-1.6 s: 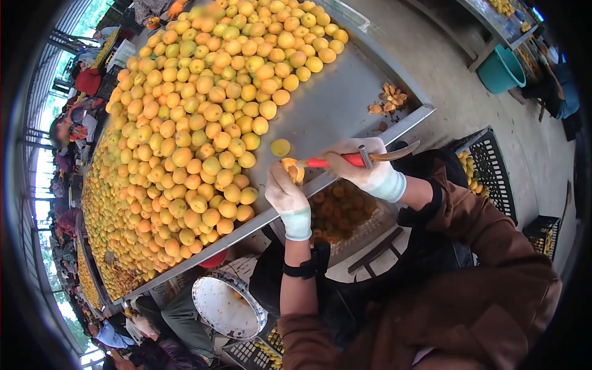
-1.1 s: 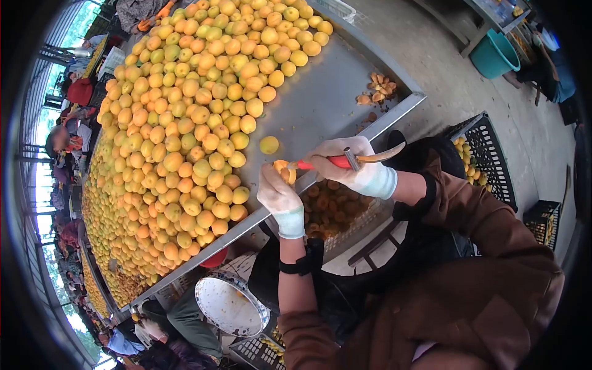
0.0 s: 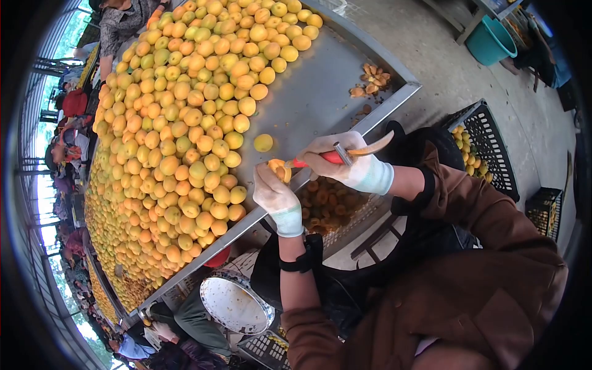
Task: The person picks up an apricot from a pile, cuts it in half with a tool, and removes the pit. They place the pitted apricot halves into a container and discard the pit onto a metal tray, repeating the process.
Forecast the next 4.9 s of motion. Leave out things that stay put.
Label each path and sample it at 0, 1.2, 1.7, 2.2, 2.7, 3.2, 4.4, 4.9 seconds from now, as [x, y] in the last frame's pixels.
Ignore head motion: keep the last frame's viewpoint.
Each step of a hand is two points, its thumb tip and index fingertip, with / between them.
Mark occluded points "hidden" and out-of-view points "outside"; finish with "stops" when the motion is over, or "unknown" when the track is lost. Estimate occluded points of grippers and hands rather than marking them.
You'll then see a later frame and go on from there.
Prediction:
red-handled curved pitting knife: [337, 156] [328, 139] [333, 125] [309, 148] [318, 143] [335, 130] [363, 81] [338, 111]
orange apricot half: [279, 170] [282, 182] [269, 174] [282, 171] [264, 171] [255, 179] hidden hidden
apricot pit with pulp: [280, 172] [283, 184] [270, 174] [283, 171] [299, 168] [313, 156] hidden hidden
left hand: [270, 168]/[267, 165] [290, 178]/[272, 166] [266, 173]/[269, 167] [286, 170]/[275, 163] [259, 173]/[266, 165] [252, 180]/[257, 173] [269, 140]/[262, 131] [241, 156]/[252, 135]
right hand: [316, 171]/[307, 160] [305, 161]/[295, 157] [306, 140]/[297, 141] [299, 179]/[293, 173] [308, 168]/[303, 166] [321, 159]/[313, 155] [366, 93]/[371, 84] [337, 122]/[342, 115]

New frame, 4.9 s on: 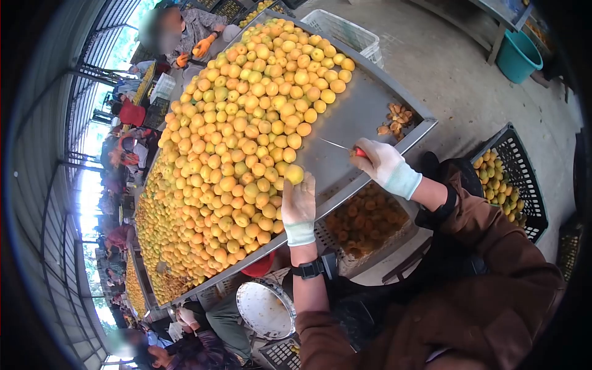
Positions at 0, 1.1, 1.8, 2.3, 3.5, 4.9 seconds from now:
red-handled curved pitting knife: [356, 151] [326, 190] [331, 187] [333, 190] [330, 194] [327, 194]
yellow-green apricot: [294, 174] [285, 191] [288, 188] [298, 188] [311, 191] [308, 190]
left hand: [284, 182]/[294, 166] [295, 194]/[277, 184] [300, 195]/[279, 182] [305, 191]/[289, 181] [297, 197]/[315, 184] [308, 191]/[308, 184]
right hand: [354, 160]/[360, 153] [329, 200]/[329, 195] [329, 198]/[337, 189] [329, 199]/[343, 191] [324, 202]/[337, 193] [322, 203]/[334, 195]

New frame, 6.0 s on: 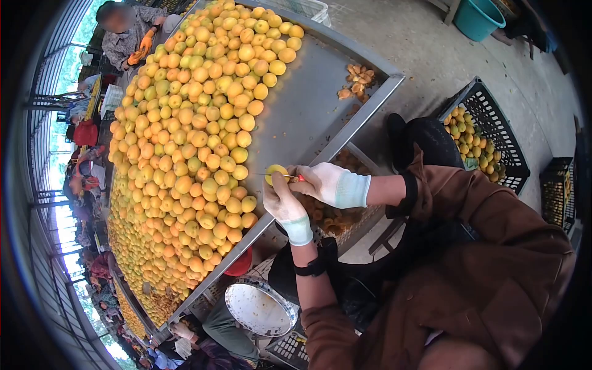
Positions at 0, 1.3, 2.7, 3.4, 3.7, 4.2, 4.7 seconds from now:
red-handled curved pitting knife: [296, 177] [311, 140] [320, 156] [326, 153] [326, 138] [322, 140] [374, 58]
yellow-green apricot: [277, 175] [292, 173] [277, 181] [283, 184] [286, 184] [282, 183] [328, 103]
left hand: [272, 174]/[283, 169] [283, 184]/[281, 166] [269, 179]/[273, 173] [282, 183]/[274, 175] [284, 184]/[265, 175] [261, 175]/[288, 175] [337, 95]/[335, 98]
right hand: [300, 189]/[292, 183] [302, 160]/[300, 158] [309, 170]/[301, 168] [312, 177]/[305, 170] [312, 156]/[307, 154] [305, 147]/[300, 149] [356, 48]/[348, 54]

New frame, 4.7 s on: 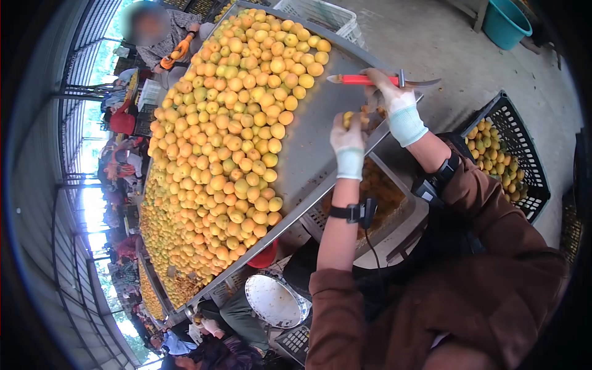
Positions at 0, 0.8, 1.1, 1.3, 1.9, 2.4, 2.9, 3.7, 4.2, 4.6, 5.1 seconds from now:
red-handled curved pitting knife: [387, 81] [372, 80] [358, 92] [351, 96] [347, 123] [370, 111] [389, 79] [326, 141] [306, 166] [339, 102] [349, 96]
orange apricot: hidden hidden hidden hidden [326, 138] [349, 122] [362, 85] [293, 164] [293, 173] [319, 112] [330, 103]
left hand: [357, 112]/[356, 115] [285, 172]/[279, 168] [260, 156]/[244, 153] [260, 156]/[244, 155] [326, 145]/[318, 136] [332, 127]/[332, 125] [370, 112]/[369, 106] [290, 168]/[287, 159] [284, 175]/[288, 168] [253, 98]/[251, 109] [253, 100]/[255, 100]
right hand: [370, 72]/[364, 77] [363, 83]/[359, 89] [349, 95]/[352, 102] [341, 102]/[347, 114] [330, 133]/[333, 146] [350, 127]/[348, 126] [370, 81]/[372, 97] [317, 159]/[321, 145] [296, 185]/[294, 173] [323, 116]/[333, 127] [332, 107]/[336, 114]

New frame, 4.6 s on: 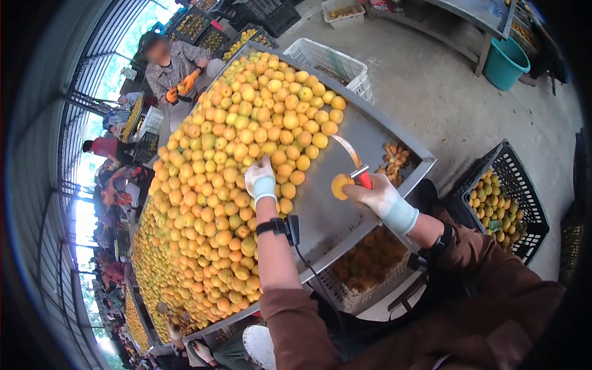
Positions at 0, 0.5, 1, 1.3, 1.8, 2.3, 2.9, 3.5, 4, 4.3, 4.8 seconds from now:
red-handled curved pitting knife: [363, 177] [373, 170] [372, 175] [365, 185] [369, 178] [435, 159] [458, 182] [318, 218] [320, 244] stops
orange apricot: [342, 186] [354, 177] [354, 179] [349, 190] [352, 185] [410, 146] [429, 181] [289, 232] [282, 242] [281, 242] [294, 243]
small greenish apricot: hidden hidden hidden hidden [247, 148] [358, 166] hidden hidden hidden hidden hidden
left hand: [266, 154]/[261, 165] [264, 155]/[266, 155] [265, 156]/[265, 159] [266, 152]/[265, 150] [244, 151]/[248, 152] [363, 168]/[361, 155] [390, 185]/[393, 173] [278, 237]/[282, 222] [273, 248]/[280, 232] [275, 247]/[276, 233] [279, 251]/[296, 235]
right hand: [347, 190]/[354, 201] [357, 182]/[358, 187] [357, 185]/[355, 187] [350, 194]/[349, 195] [355, 190]/[354, 192] [410, 159]/[406, 158] [433, 203]/[428, 182] [317, 231]/[321, 222] [321, 252]/[324, 246] stops

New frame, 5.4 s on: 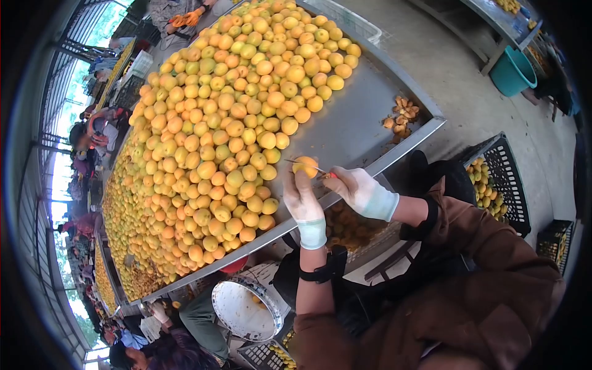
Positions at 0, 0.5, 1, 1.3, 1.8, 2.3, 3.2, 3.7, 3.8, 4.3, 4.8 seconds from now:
red-handled curved pitting knife: [329, 175] [330, 182] [329, 180] [324, 182] [346, 154] [360, 132] [381, 136] [376, 161] [376, 160] [379, 163] [378, 142]
orange apricot: [305, 167] [298, 171] [307, 171] [302, 173] [338, 176] [351, 155] [310, 172] [316, 172] [316, 173] [319, 173] [326, 171]
left hand: [296, 170]/[300, 160] [282, 177]/[298, 165] [293, 171]/[317, 165] [293, 173]/[310, 169] [345, 181]/[332, 168] [304, 192]/[326, 181] [307, 173]/[307, 164] [302, 171]/[310, 160] [304, 171]/[310, 158] [326, 181]/[317, 161] [324, 174]/[322, 158]
right hand: [332, 185]/[327, 183] [329, 192]/[330, 189] [329, 189]/[331, 186] [331, 193]/[324, 188] [342, 171]/[338, 163] [355, 134]/[340, 156] [364, 142]/[354, 149] [359, 173]/[351, 167] [358, 172]/[352, 166] [357, 174]/[350, 168] [358, 144]/[347, 147]

